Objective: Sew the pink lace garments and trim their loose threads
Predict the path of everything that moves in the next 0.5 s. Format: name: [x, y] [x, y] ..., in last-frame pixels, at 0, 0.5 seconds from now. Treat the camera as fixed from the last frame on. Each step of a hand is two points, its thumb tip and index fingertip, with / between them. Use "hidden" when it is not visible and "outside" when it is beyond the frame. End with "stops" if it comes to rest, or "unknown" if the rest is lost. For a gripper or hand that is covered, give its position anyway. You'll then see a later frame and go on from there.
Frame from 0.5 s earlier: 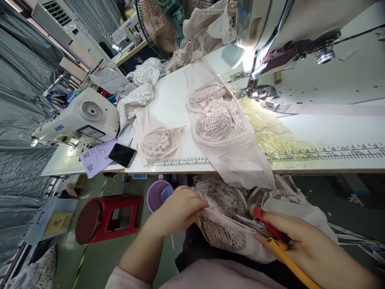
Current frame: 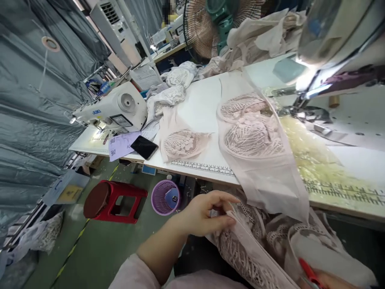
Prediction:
pink lace bra: [247, 253] outside
left hand: [237, 224]/[240, 204] [337, 272]/[355, 226]

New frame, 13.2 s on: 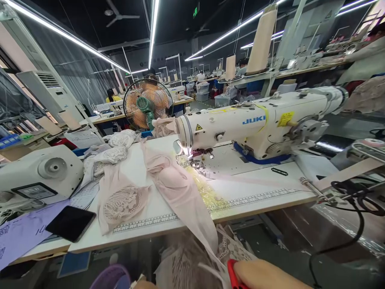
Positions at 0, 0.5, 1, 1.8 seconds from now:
scissors with red and orange handles: hidden [223, 252] [216, 250] [211, 246]

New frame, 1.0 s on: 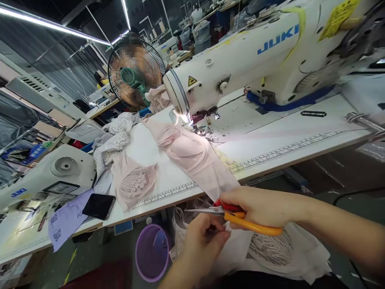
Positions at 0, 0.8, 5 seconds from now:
pink lace bra: [238, 249] [231, 249] [230, 266]
left hand: [228, 234]/[219, 235] [224, 230]/[212, 231] [228, 255]/[227, 253]

